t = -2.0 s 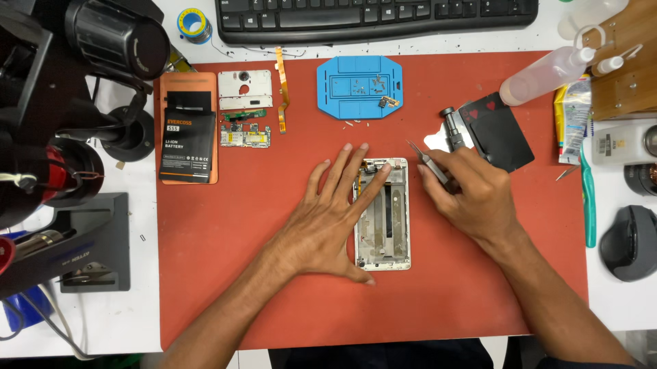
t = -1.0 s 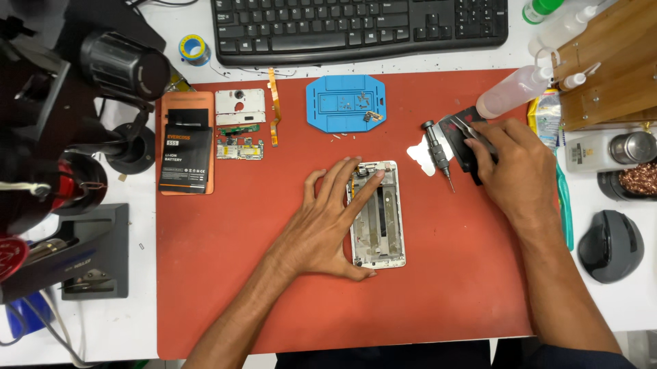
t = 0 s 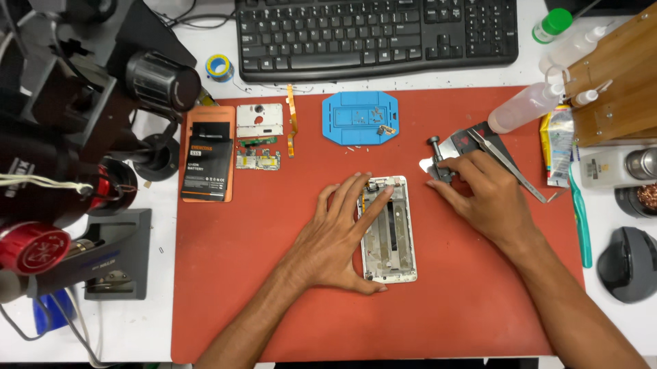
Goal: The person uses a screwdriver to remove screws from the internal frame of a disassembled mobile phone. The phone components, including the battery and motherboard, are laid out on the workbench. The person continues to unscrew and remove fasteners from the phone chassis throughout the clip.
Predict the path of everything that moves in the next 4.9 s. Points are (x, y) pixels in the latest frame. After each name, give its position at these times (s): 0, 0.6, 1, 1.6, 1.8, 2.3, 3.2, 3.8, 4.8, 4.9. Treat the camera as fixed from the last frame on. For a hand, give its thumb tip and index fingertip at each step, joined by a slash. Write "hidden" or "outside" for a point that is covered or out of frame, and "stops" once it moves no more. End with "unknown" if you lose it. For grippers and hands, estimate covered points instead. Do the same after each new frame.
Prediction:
dark precision screwdriver: (442, 167) (429, 140) (437, 148) (426, 153) (422, 161) (416, 169) (417, 167) stops
left hand: (385, 294)/(390, 189) (378, 207)/(376, 155) (373, 206)/(374, 180) (371, 204)/(373, 179) (371, 203)/(373, 180) (371, 204)/(374, 177) (372, 203)/(359, 184) stops
right hand: (430, 183)/(442, 169) (419, 156)/(443, 109) (429, 153)/(466, 116) (418, 159)/(445, 123) (408, 172)/(431, 135) (413, 174)/(430, 155) (416, 170)/(433, 139) (421, 166)/(436, 135) (408, 176)/(433, 149) (409, 175)/(433, 148)

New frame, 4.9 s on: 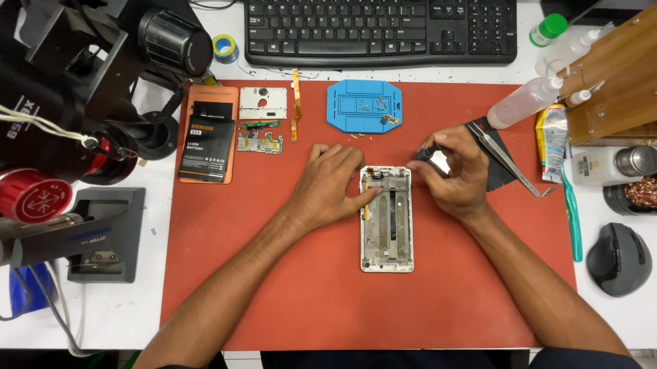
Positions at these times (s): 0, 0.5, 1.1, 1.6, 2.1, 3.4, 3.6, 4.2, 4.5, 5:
left hand: (376, 192)/(361, 170) (364, 168)/(361, 156) (360, 165)/(357, 161) stops
right hand: (413, 163)/(439, 136) (424, 156)/(433, 131) (419, 158)/(434, 127) (416, 161)/(443, 132) (418, 162)/(437, 130) (430, 153)/(441, 125) (414, 166)/(436, 129) (423, 157)/(438, 127) (410, 166)/(434, 137) (413, 164)/(434, 128)

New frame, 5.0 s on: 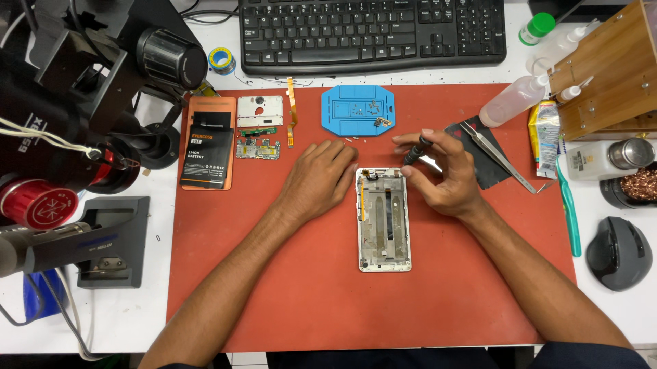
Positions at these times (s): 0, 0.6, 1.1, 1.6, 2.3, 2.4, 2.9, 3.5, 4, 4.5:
dark precision screwdriver: (414, 154) (413, 153) (414, 154) (413, 153) (414, 151) (414, 151) (415, 151) (416, 151) (418, 149) (428, 136)
right hand: (404, 164)/(422, 129) (410, 160)/(422, 130) (403, 165)/(423, 136) (414, 157)/(421, 130) (412, 158)/(423, 127) (411, 158)/(423, 125) (409, 161)/(425, 125) (409, 161)/(427, 132) (408, 160)/(429, 126) (420, 142)/(454, 102)

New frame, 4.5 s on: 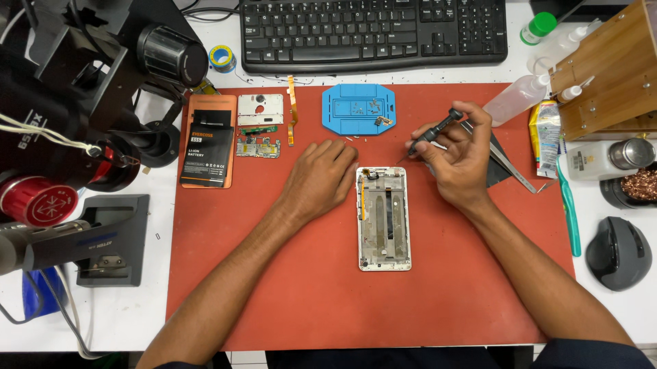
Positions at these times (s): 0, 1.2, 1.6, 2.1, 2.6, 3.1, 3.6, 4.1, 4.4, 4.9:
dark precision screwdriver: (429, 135) (391, 83) (411, 89) (417, 136) (410, 140) (400, 148) stops
right hand: (421, 141)/(455, 101) (379, 87)/(417, 65) (398, 92)/(436, 56) (407, 141)/(440, 101) (405, 148)/(430, 111) (396, 155)/(414, 122) (385, 163)/(402, 135) (396, 157)/(408, 126) (390, 164)/(410, 136) (401, 154)/(414, 120)

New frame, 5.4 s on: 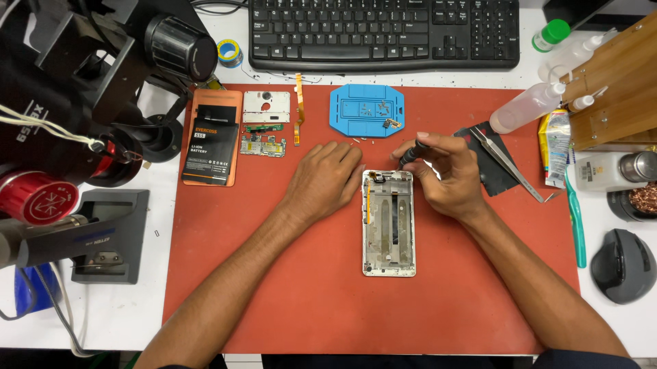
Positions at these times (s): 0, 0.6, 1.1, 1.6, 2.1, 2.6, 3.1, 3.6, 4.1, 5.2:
right hand: (404, 164)/(420, 138) (400, 168)/(426, 136) (408, 162)/(428, 123) (407, 158)/(419, 128) (403, 166)/(426, 131) (399, 173)/(420, 134) (406, 162)/(419, 127) (402, 166)/(421, 135) (399, 175)/(419, 135) (411, 159)/(421, 127)

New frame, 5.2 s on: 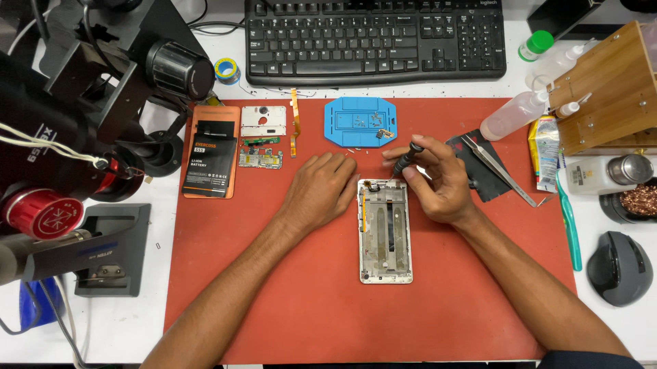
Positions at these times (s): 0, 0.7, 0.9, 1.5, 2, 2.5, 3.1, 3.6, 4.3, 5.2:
dark precision screwdriver: (403, 162) (405, 160) (406, 159) (416, 144) (416, 140) (405, 127) (390, 82) (391, 83) (393, 150) (380, 157)
right hand: (403, 168)/(411, 137) (400, 172)/(417, 134) (396, 173)/(416, 137) (411, 155)/(438, 111) (409, 148)/(441, 103) (393, 135)/(426, 91) (375, 83)/(412, 50) (375, 86)/(410, 50) (384, 158)/(411, 119) (374, 167)/(392, 130)

